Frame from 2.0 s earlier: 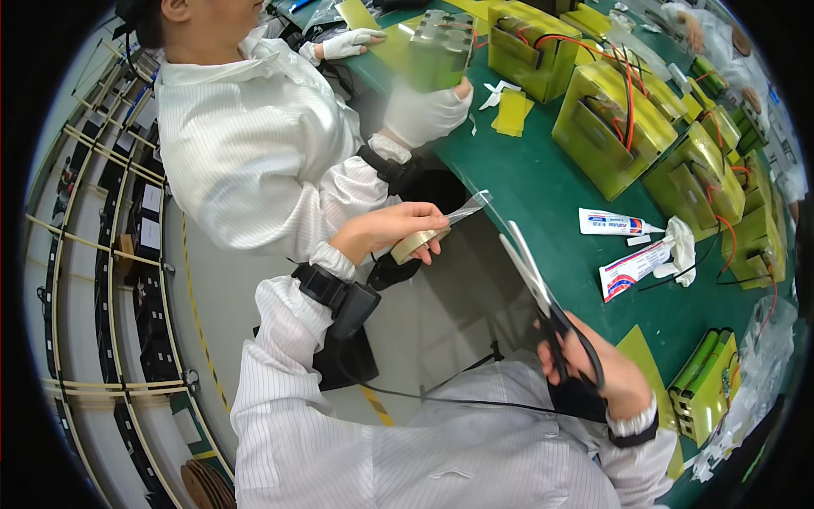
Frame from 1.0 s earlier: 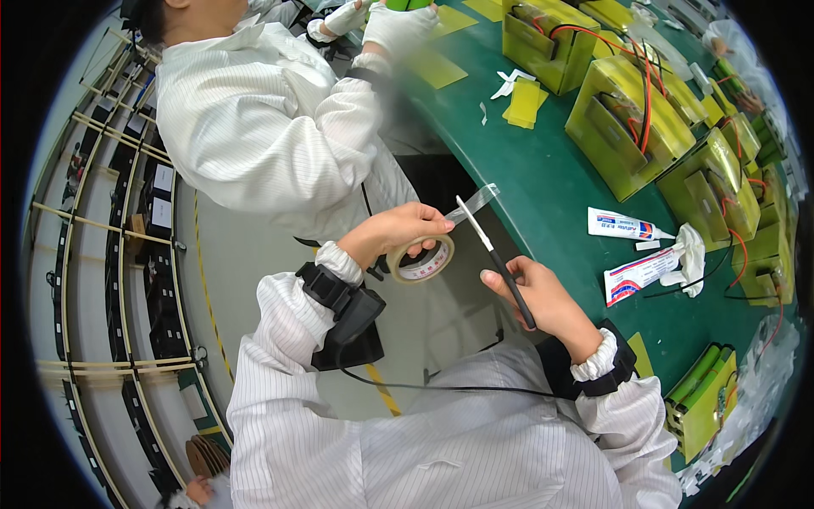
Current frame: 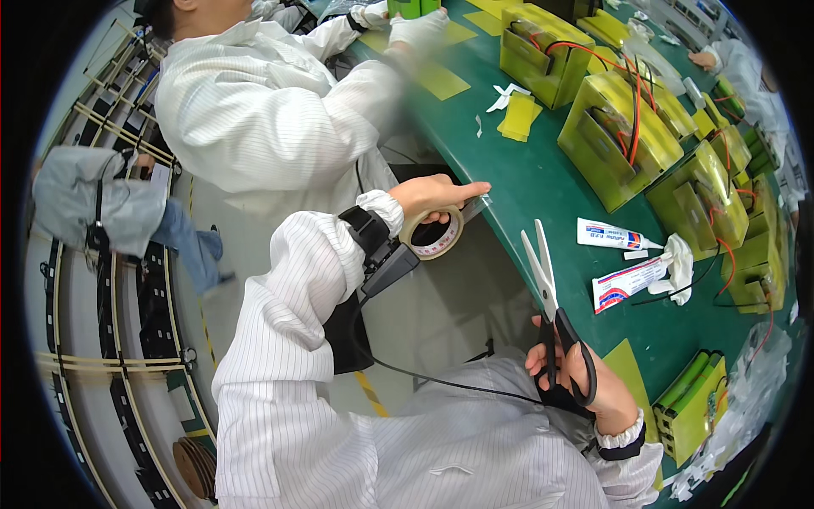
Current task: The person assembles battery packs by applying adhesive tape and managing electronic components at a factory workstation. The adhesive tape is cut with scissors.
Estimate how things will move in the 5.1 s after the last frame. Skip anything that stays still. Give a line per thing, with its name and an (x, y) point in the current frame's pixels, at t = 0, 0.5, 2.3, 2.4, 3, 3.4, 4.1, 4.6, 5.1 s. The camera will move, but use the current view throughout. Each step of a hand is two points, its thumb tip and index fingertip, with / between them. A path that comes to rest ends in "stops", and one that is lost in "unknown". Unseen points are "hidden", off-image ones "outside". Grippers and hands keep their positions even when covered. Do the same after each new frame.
black-handled scissors: (552, 310) (556, 318) (544, 311) (546, 309) (477, 245) (479, 246) (530, 316) (530, 293) (472, 238)
roll of clear tape: (432, 230) (421, 213) (431, 226) (430, 226) (409, 239) (405, 237) (427, 214) (429, 230) (406, 220)
left hand: (488, 188)/(448, 214) (463, 187)/(455, 200) (468, 190)/(448, 213) (461, 195)/(446, 217) (437, 205)/(435, 218) (432, 214)/(428, 225) (459, 169)/(446, 192) (461, 178)/(444, 223) (426, 191)/(427, 196)
right hand: (570, 344)/(537, 322) (567, 346)/(542, 326) (547, 337)/(533, 325) (545, 335)/(532, 322) (466, 252)/(483, 280) (464, 259)/(487, 287) (549, 341)/(519, 329) (535, 315)/(513, 312) (462, 243)/(476, 277)

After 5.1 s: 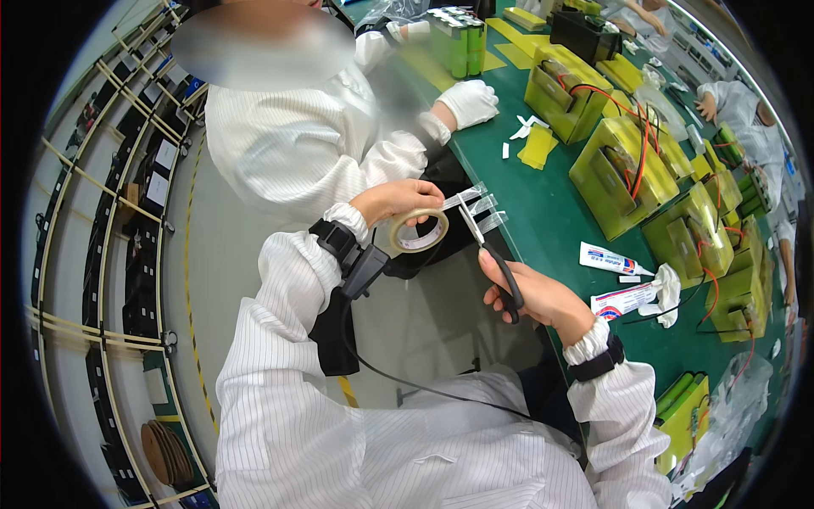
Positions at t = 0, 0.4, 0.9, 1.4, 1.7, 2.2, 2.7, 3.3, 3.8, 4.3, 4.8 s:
black-handled scissors: (487, 249) (480, 235) (471, 293) (568, 285) (553, 240) (610, 279) (611, 300) (618, 290) (553, 271) (508, 190) (523, 199)
roll of clear tape: (420, 229) (418, 230) (380, 253) (417, 215) (414, 241) (482, 267) (522, 275) (500, 345) (490, 329) (446, 282) (450, 277)
left hand: (443, 204)/(442, 209) (446, 207)/(443, 213) (412, 232)/(407, 237) (441, 201)/(436, 201) (444, 289)/(436, 266) (484, 320)/(491, 342) (524, 339)/(529, 343) (528, 349)/(520, 342) (516, 344)/(494, 322) (483, 250)/(480, 267) (482, 252)/(481, 268)
right hand: (482, 251)/(484, 287) (472, 234)/(483, 272) (470, 306)/(469, 324) (589, 303)/(543, 299) (518, 273)/(520, 248) (544, 334)/(566, 284) (548, 365)/(584, 301) (579, 331)/(612, 296) (532, 317)/(559, 284) (514, 223)/(526, 194) (517, 227)/(537, 202)

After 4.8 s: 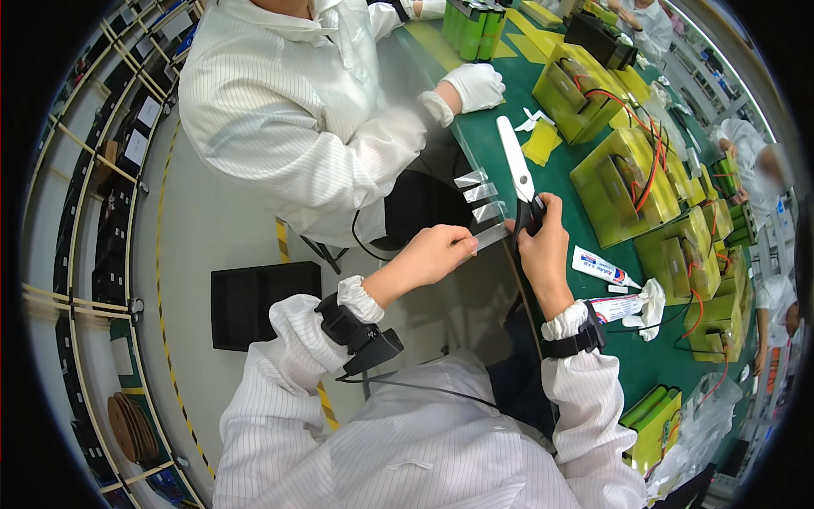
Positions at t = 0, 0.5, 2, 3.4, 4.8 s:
black-handled scissors: (524, 193) (513, 190) (508, 293) (557, 365) (473, 365)
roll of clear tape: (438, 265) (442, 260) (434, 266) (448, 281) (385, 291)
left hand: (475, 243)/(471, 259) (472, 235)/(466, 249) (467, 238)/(464, 257) (506, 234)/(472, 274) (416, 264)/(413, 280)
right hand: (514, 222)/(539, 199) (510, 218)/(531, 196) (499, 307)/(509, 315) (579, 405)/(535, 366) (477, 400)/(479, 370)

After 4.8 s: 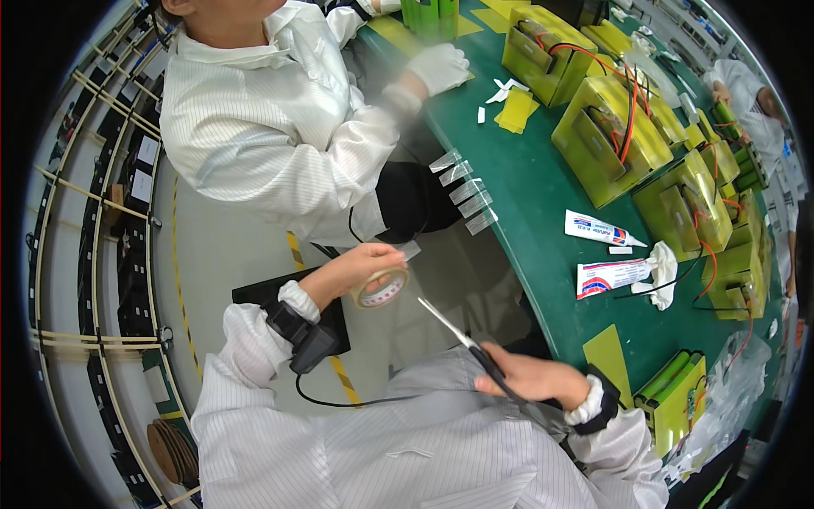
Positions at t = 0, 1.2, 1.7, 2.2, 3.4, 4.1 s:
black-handled scissors: (473, 347) (517, 317) (505, 299) (551, 380) (540, 355) (501, 315)
roll of clear tape: (379, 285) (429, 285) (424, 285) (445, 295) (446, 298) (426, 301)
left hand: (405, 255)/(405, 271) (459, 256)/(458, 276) (454, 258)/(454, 274) (469, 264)/(463, 287) (479, 265)/(473, 280) (456, 276)/(458, 288)
right hand: (477, 382)/(483, 351) (511, 341)/(511, 346) (493, 316)/(510, 324) (556, 415)/(535, 388) (547, 386)/(528, 369) (495, 342)/(500, 341)

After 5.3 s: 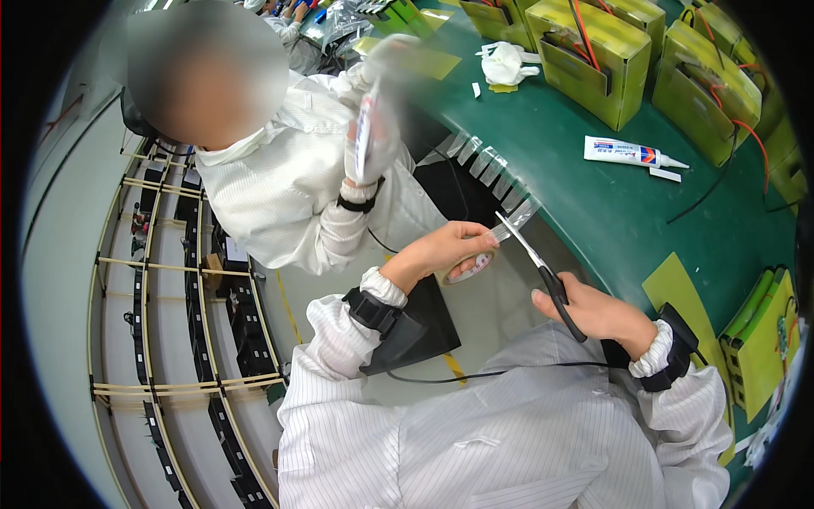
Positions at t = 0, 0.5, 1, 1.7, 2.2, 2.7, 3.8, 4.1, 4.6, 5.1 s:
black-handled scissors: (542, 270) (535, 265) (526, 253) (651, 274) (623, 302) (570, 296) (672, 308) (672, 312) (612, 337) (579, 315)
roll of clear tape: (467, 265) (465, 264) (468, 264) (519, 265) (499, 280) (493, 282) (528, 283) (528, 284) (512, 296) (499, 303)
left hand: (496, 241)/(495, 252) (492, 240)/(494, 252) (489, 244)/(493, 256) (539, 212)/(540, 241) (537, 222)/(521, 275) (513, 247)/(523, 265) (553, 228)/(559, 260) (557, 226)/(555, 264) (528, 266)/(535, 272) (522, 269)/(523, 292)
right hand: (531, 296)/(561, 301) (525, 288)/(554, 299) (509, 278)/(543, 284) (672, 307)/(631, 286) (629, 334)/(611, 314) (559, 318)/(583, 337) (708, 344)/(653, 313) (703, 359)/(646, 319) (605, 386)/(606, 349) (567, 348)/(586, 331)

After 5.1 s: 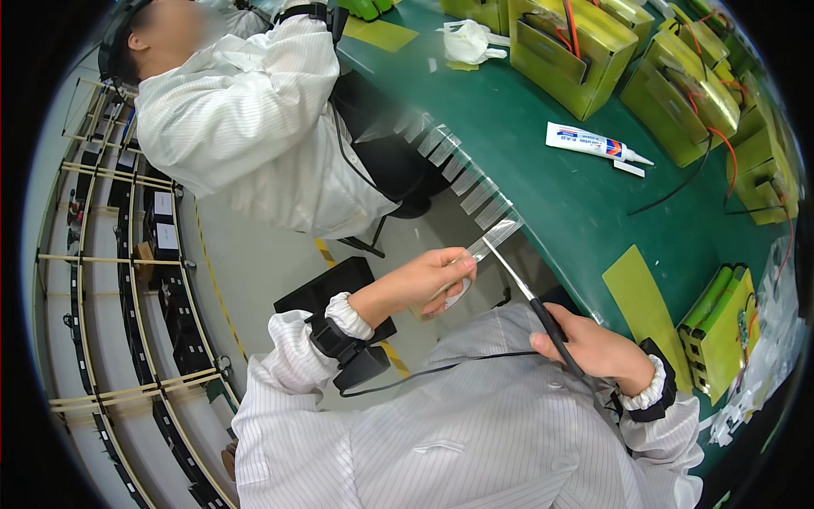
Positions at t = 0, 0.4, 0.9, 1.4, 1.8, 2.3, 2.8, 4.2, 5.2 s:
black-handled scissors: (535, 305) (527, 290) (560, 317) (655, 285) (549, 188) (544, 192) (572, 328) (583, 342) (634, 319)
roll of clear tape: (448, 293) (442, 297) (423, 328) (485, 295) (485, 290) (475, 309) (462, 296) (464, 324) (490, 309)
left hand: (473, 257)/(473, 281) (471, 257)/(468, 283) (456, 297)/(449, 323) (514, 239)/(512, 270) (514, 234)/(513, 264) (511, 274)/(515, 291) (486, 266)/(497, 278) (485, 275)/(488, 299) (534, 241)/(519, 284)
right hand: (527, 341)/(540, 321) (520, 324)/(534, 312) (572, 363)/(556, 323) (680, 323)/(630, 288) (540, 228)/(579, 181) (547, 236)/(573, 190) (585, 361)/(567, 341) (587, 391)/(568, 344) (652, 369)/(613, 320)

